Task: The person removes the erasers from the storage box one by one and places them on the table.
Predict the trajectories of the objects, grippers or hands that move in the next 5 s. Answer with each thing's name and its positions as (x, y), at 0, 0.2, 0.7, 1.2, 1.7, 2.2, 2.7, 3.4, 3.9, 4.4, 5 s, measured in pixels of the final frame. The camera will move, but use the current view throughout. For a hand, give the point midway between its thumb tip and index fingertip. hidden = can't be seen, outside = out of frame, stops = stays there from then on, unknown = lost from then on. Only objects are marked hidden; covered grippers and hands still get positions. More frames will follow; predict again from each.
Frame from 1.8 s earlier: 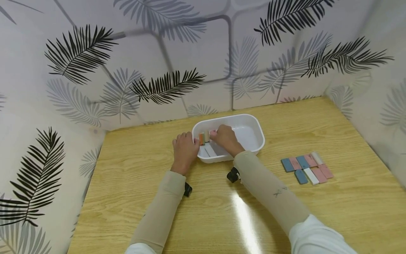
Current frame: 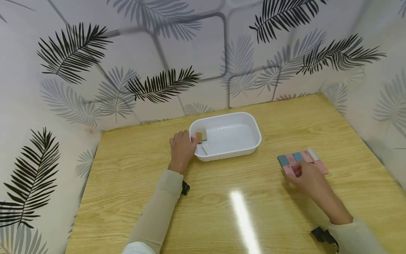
white eraser: (207, 148) (207, 148) (207, 148) (207, 148) (207, 148) (207, 148) (207, 148) (205, 146) (205, 145) (211, 141) (236, 133)
right hand: (283, 168) (284, 172) (286, 174) (285, 174) (270, 158) (229, 143) (211, 144) (208, 146) (207, 147) (212, 140) (236, 132)

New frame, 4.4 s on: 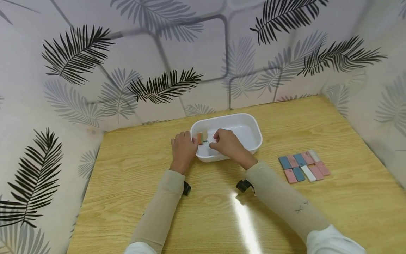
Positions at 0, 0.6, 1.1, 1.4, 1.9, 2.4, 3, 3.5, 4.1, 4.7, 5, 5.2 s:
white eraser: (212, 142) (237, 134) (276, 137) (284, 143) (279, 147) stops
right hand: (214, 141) (237, 133) (271, 133) (278, 139) (273, 141) (271, 144) (271, 137) (238, 134) (211, 139) (209, 138) stops

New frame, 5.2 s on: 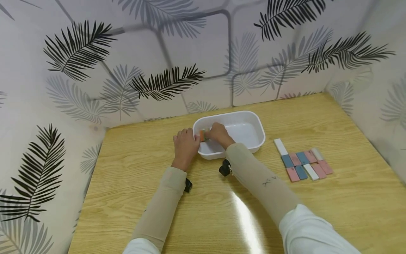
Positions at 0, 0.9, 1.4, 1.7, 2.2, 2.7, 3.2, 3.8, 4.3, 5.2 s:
beige eraser: (207, 133) (206, 133) (213, 128) (228, 125) (274, 122) (290, 143) (288, 146) stops
right hand: (210, 133) (209, 133) (215, 129) (229, 126) (271, 123) (286, 140) (283, 145) (283, 143) (250, 132) (207, 138)

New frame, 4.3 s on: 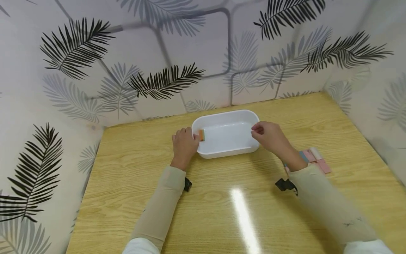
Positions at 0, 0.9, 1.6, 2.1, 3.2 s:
orange eraser: (202, 135) (202, 135) (201, 134) (215, 125) hidden
right hand: (250, 131) (206, 137) (204, 135) (217, 128) unknown

